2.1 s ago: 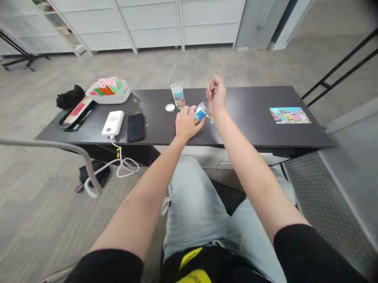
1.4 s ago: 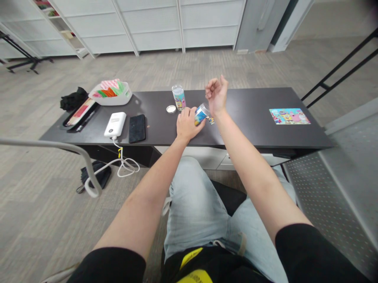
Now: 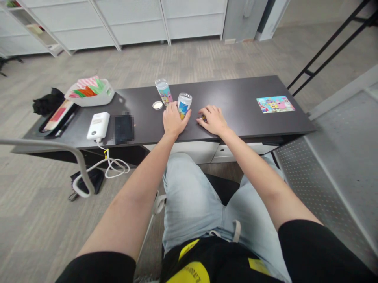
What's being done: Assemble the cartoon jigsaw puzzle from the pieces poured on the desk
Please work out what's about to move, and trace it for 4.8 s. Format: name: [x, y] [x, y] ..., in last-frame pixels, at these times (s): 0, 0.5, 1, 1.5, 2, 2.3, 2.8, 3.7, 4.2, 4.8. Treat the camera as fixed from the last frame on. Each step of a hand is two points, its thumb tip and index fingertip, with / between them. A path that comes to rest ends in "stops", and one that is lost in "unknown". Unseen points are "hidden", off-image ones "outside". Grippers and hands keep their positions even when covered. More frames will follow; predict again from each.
small bunch of loose puzzle pieces: [203, 117] [205, 118] [210, 118] [210, 118] [211, 117] [211, 118] [213, 118] [210, 120] [215, 122] [215, 122]
left hand: [189, 111]/[179, 104] [189, 110]/[179, 103] [189, 110]/[180, 104] [190, 110]/[179, 104] [188, 110]/[178, 103] [188, 110]/[178, 103] [189, 110]/[178, 103] [190, 110]/[180, 103] [189, 110]/[178, 103] [181, 114]/[167, 103]
right hand: [197, 121]/[198, 116] [200, 120]/[203, 116] [209, 124]/[212, 115] [218, 119]/[218, 116] [218, 118]/[219, 112] [217, 119]/[218, 114] [222, 113]/[222, 112] [213, 132]/[211, 121] [229, 125]/[225, 119] [250, 135]/[240, 139]

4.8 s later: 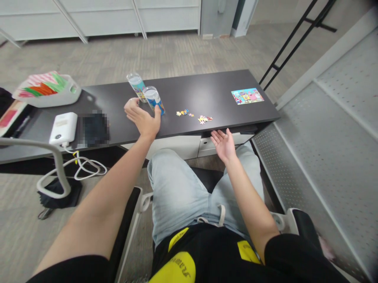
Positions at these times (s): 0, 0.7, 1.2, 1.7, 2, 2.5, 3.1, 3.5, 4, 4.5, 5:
small bunch of loose puzzle pieces: [196, 117] [205, 120] [215, 117] hidden hidden hidden hidden hidden hidden hidden hidden
left hand: [160, 111]/[144, 101] [214, 120]/[199, 107] [220, 122]/[218, 112] [222, 124]/[221, 114] [221, 124]/[221, 115] [220, 126]/[222, 116] [221, 128]/[224, 118] [223, 130]/[225, 119] [223, 131]/[226, 119] [225, 130]/[227, 120] [226, 129]/[229, 120]
right hand: [227, 126]/[219, 131] [229, 119]/[215, 125] [229, 122]/[218, 116] [227, 122]/[219, 115] [226, 121]/[219, 114] [222, 124]/[220, 118] [216, 125]/[218, 118] [217, 126]/[218, 115] [218, 126]/[219, 120] stops

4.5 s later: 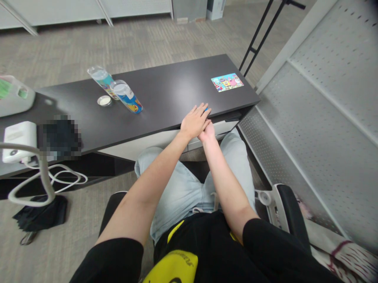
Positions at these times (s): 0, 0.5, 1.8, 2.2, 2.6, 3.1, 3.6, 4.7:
small bunch of loose puzzle pieces: hidden hidden hidden [203, 124] [204, 134] [188, 100] [129, 65] [120, 69]
left hand: [209, 121]/[209, 110] [209, 119]/[211, 109] [209, 121]/[214, 117] [199, 112]/[207, 112] [175, 139]/[184, 142] [191, 153]/[195, 158] [187, 155]/[192, 163] [188, 156]/[195, 160]
right hand: [201, 118]/[199, 108] [203, 119]/[201, 109] [205, 115]/[199, 113] [203, 119]/[203, 114] [205, 129]/[207, 124] [190, 87]/[191, 88] [121, 32]/[120, 51] [103, 14]/[104, 52]

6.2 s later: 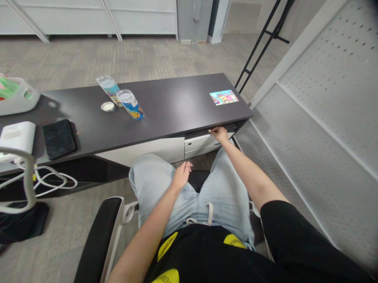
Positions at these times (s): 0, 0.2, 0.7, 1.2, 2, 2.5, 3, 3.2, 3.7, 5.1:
clear tube with blue label: [131, 105] [131, 105] [131, 105] [135, 106] [89, 110] [98, 107] stops
colorful cartoon jigsaw puzzle: [224, 97] [224, 97] [224, 97] [224, 97] [223, 98] [183, 104] [170, 105] [169, 103] [167, 95] [168, 97]
single small puzzle piece: [210, 130] [209, 131] [207, 154] [133, 90] hidden hidden hidden hidden hidden hidden
left hand: [189, 162]/[193, 168] [192, 162]/[193, 168] [156, 142]/[157, 140] [145, 114]/[135, 107] [107, 113]/[84, 110] [110, 113]/[69, 109] [171, 118]/[158, 102] [169, 114]/[157, 98] [168, 106]/[158, 91] [167, 102]/[167, 94]
right hand: [208, 132]/[211, 133] [206, 130]/[208, 128] [205, 158]/[211, 156] [128, 94]/[144, 94] [216, 108]/[219, 102] [185, 113]/[190, 101] [178, 111]/[187, 101] [175, 109]/[183, 97] [170, 104]/[176, 90] [170, 105]/[169, 94]

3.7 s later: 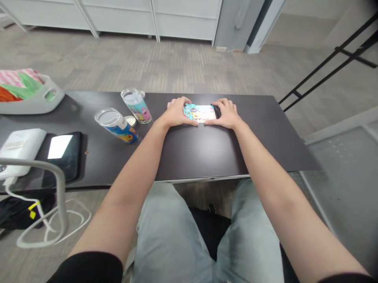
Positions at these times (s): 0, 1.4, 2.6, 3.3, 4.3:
colorful cartoon jigsaw puzzle: [200, 113] [202, 117] [202, 119] [205, 119] [202, 118]
left hand: [198, 127]/[191, 106] [200, 123]/[201, 113] [198, 119]/[197, 107] [192, 118]/[193, 109] [197, 124]/[194, 116]
right hand: [202, 125]/[210, 106] [202, 126]/[202, 111] [205, 122]/[206, 118] [213, 132]/[212, 117] [207, 124]/[206, 116]

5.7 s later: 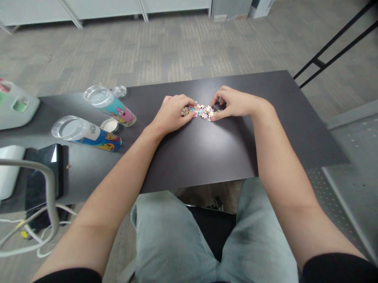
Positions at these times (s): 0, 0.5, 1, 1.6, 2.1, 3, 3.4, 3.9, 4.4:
colorful cartoon jigsaw puzzle: [200, 112] [201, 113] [203, 114] [203, 114] [191, 113] [185, 113] [188, 113] [184, 114] [183, 114]
left hand: [195, 115]/[197, 109] [201, 124]/[203, 106] [204, 122]/[207, 108] [199, 115]/[204, 109] [190, 118]/[185, 102] [181, 121]/[175, 106] [170, 131]/[166, 121] [178, 127]/[174, 120] [176, 129]/[172, 118]
right hand: [210, 125]/[212, 109] [215, 119]/[220, 107] [204, 115]/[208, 104] [207, 123]/[210, 113] [194, 124]/[191, 109] [192, 115]/[187, 111] [196, 125]/[192, 103] [191, 116]/[191, 114] [184, 121]/[180, 114]

